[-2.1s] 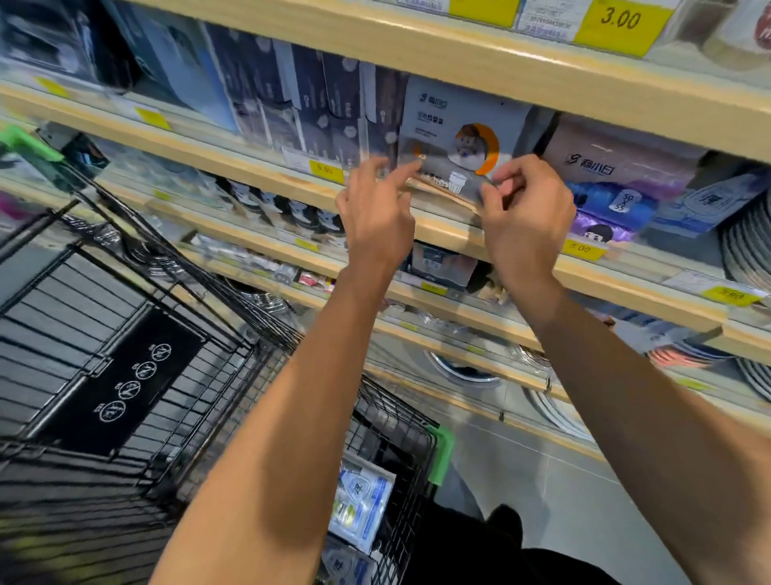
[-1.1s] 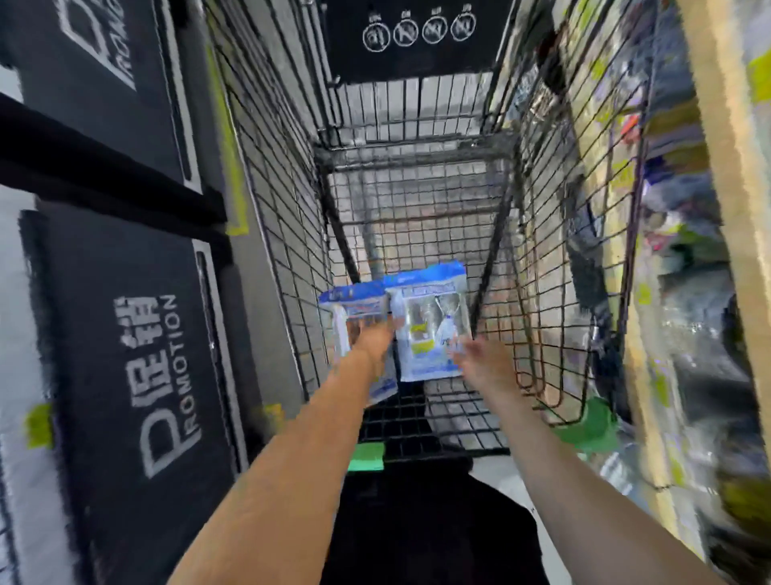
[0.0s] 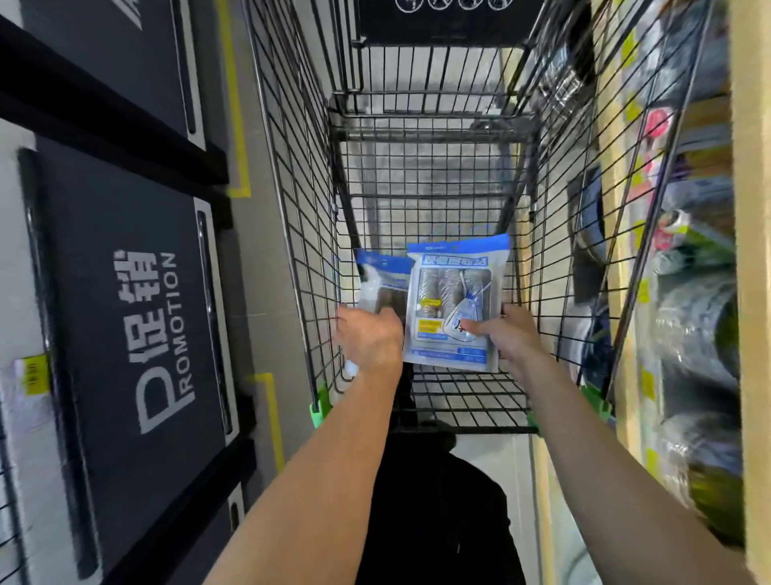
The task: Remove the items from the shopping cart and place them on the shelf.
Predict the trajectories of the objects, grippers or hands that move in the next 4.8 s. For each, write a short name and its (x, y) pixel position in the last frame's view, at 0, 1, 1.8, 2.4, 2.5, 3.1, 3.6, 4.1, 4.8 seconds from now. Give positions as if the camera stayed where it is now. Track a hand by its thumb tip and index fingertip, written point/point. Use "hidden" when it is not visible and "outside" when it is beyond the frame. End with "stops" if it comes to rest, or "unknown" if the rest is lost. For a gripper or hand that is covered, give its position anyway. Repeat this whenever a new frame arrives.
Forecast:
blue and white plastic packet: (454, 303) (701, 484) outside outside outside outside outside outside outside
blue and white plastic packet: (383, 299) (631, 387) outside outside hidden hidden hidden hidden hidden
left hand: (381, 312)/(350, 312) (642, 416)/(645, 423) outside outside outside outside outside outside outside
right hand: (457, 326)/(472, 311) (705, 574)/(703, 583) outside outside outside outside outside outside outside

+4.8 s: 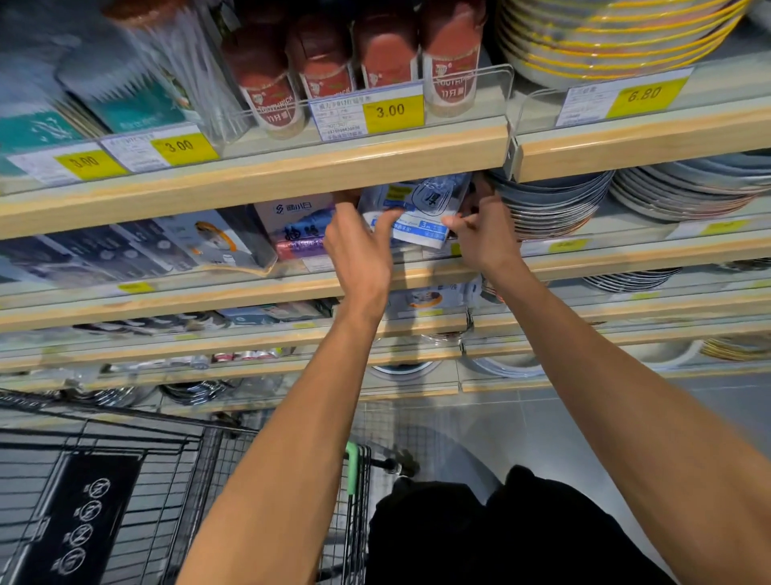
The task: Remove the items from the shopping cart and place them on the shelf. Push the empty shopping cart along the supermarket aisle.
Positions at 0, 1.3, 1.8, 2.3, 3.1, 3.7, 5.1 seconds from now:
black wire shopping cart: (163, 495) (163, 495) (163, 495) outside outside outside outside
blue and white plastic packet: (422, 207) (423, 209) (398, 232) hidden hidden hidden hidden
left hand: (396, 205)/(367, 221) (372, 233)/(363, 231) (232, 472)/(231, 472) outside outside outside outside
right hand: (445, 212)/(459, 216) (465, 245)/(467, 229) (264, 408)/(269, 405) (326, 457)/(319, 445) (113, 477)/(124, 456) outside outside

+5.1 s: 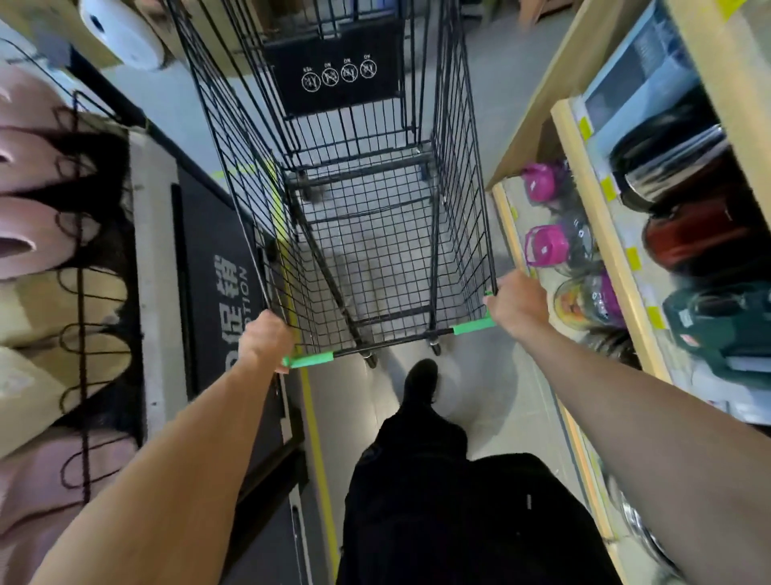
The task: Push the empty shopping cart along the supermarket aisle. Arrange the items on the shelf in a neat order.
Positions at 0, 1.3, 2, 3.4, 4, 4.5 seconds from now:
black wire shopping cart: (361, 193) (524, 324) stops
left hand: (283, 341)/(279, 341) outside outside outside outside outside
right hand: (483, 299)/(494, 303) outside outside outside outside outside

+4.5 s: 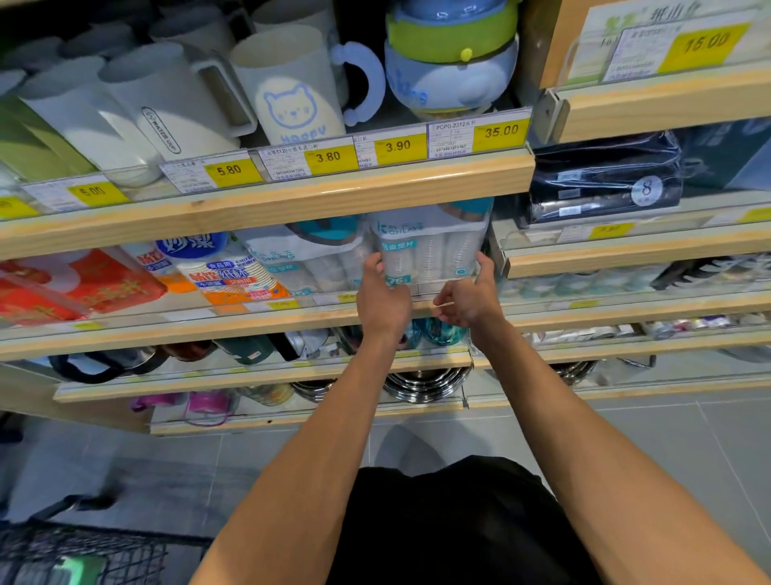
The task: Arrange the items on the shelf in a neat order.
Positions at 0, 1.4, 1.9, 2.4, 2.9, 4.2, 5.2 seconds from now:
black plastic-wrapped pack with round label: (602, 181) (595, 194) (584, 202) (574, 195) stops
teal and blue box: (723, 154) (723, 154) (723, 154) (723, 154) (724, 171) (711, 180) (711, 180)
left hand: (401, 290)/(389, 259) (541, 197)/(527, 214) (526, 214)/(510, 216) (768, 151)/(746, 163) (698, 186)/(664, 184) outside outside
right hand: (450, 297)/(470, 256) (699, 174)/(707, 191) (671, 197)/(661, 191) outside outside outside outside

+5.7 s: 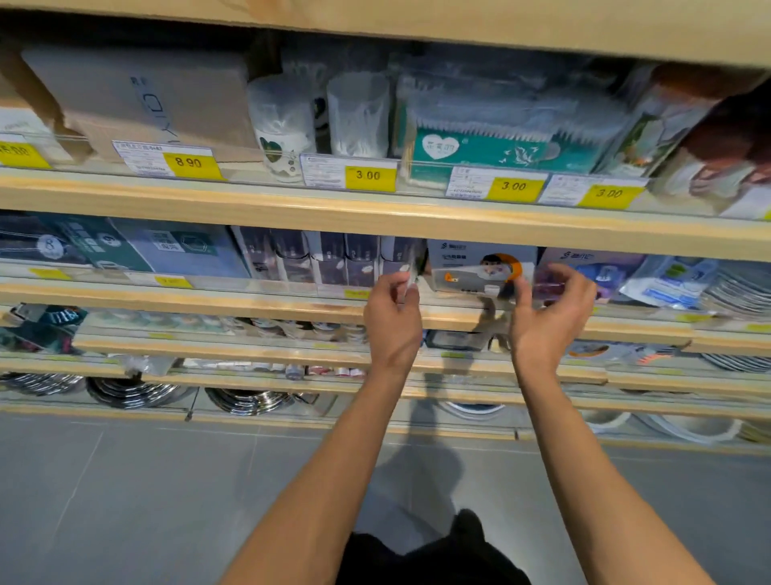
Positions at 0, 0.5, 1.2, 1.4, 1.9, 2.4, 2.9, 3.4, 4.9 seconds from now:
grey pack with orange circle picture: (479, 268) (484, 269) (463, 267) stops
pink and purple pack: (590, 273) (590, 273) (590, 273) (590, 273) (578, 279) (590, 276) (574, 276) stops
left hand: (408, 283)/(411, 276) (456, 265)/(440, 262) (468, 300)/(475, 281) (526, 299)/(520, 273) (547, 289)/(539, 273) (559, 307)/(564, 283) (554, 315)/(539, 271) (666, 285)/(646, 287) (655, 273)/(646, 276)
right hand: (519, 277)/(545, 272) (521, 280)/(525, 279) (552, 279)/(556, 277) (626, 289)/(636, 282) (622, 294)/(629, 273) (615, 295)/(629, 282) (606, 286)/(614, 285) (706, 297)/(702, 297) (691, 287)/(705, 281)

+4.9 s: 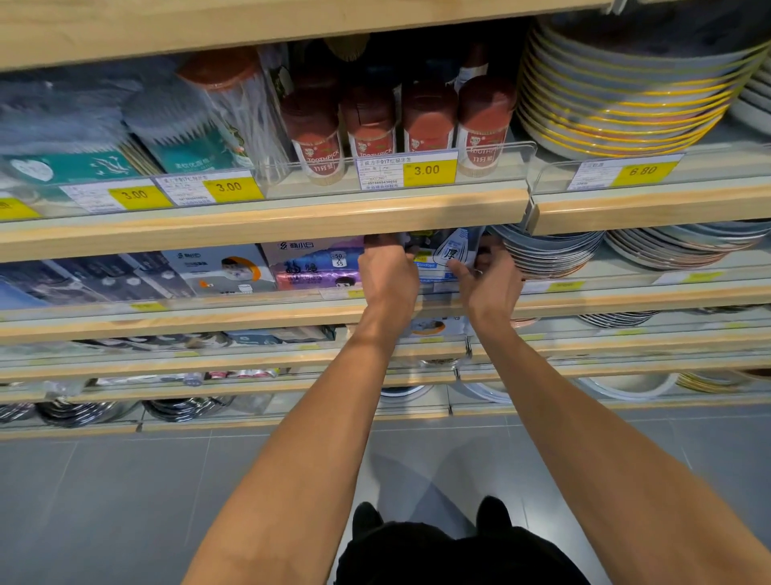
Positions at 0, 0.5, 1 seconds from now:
left hand: (404, 249)/(402, 253) (412, 268)/(391, 268) (391, 279)/(374, 265)
right hand: (453, 257)/(476, 249) (448, 273)/(469, 244) (467, 277)/(491, 263)

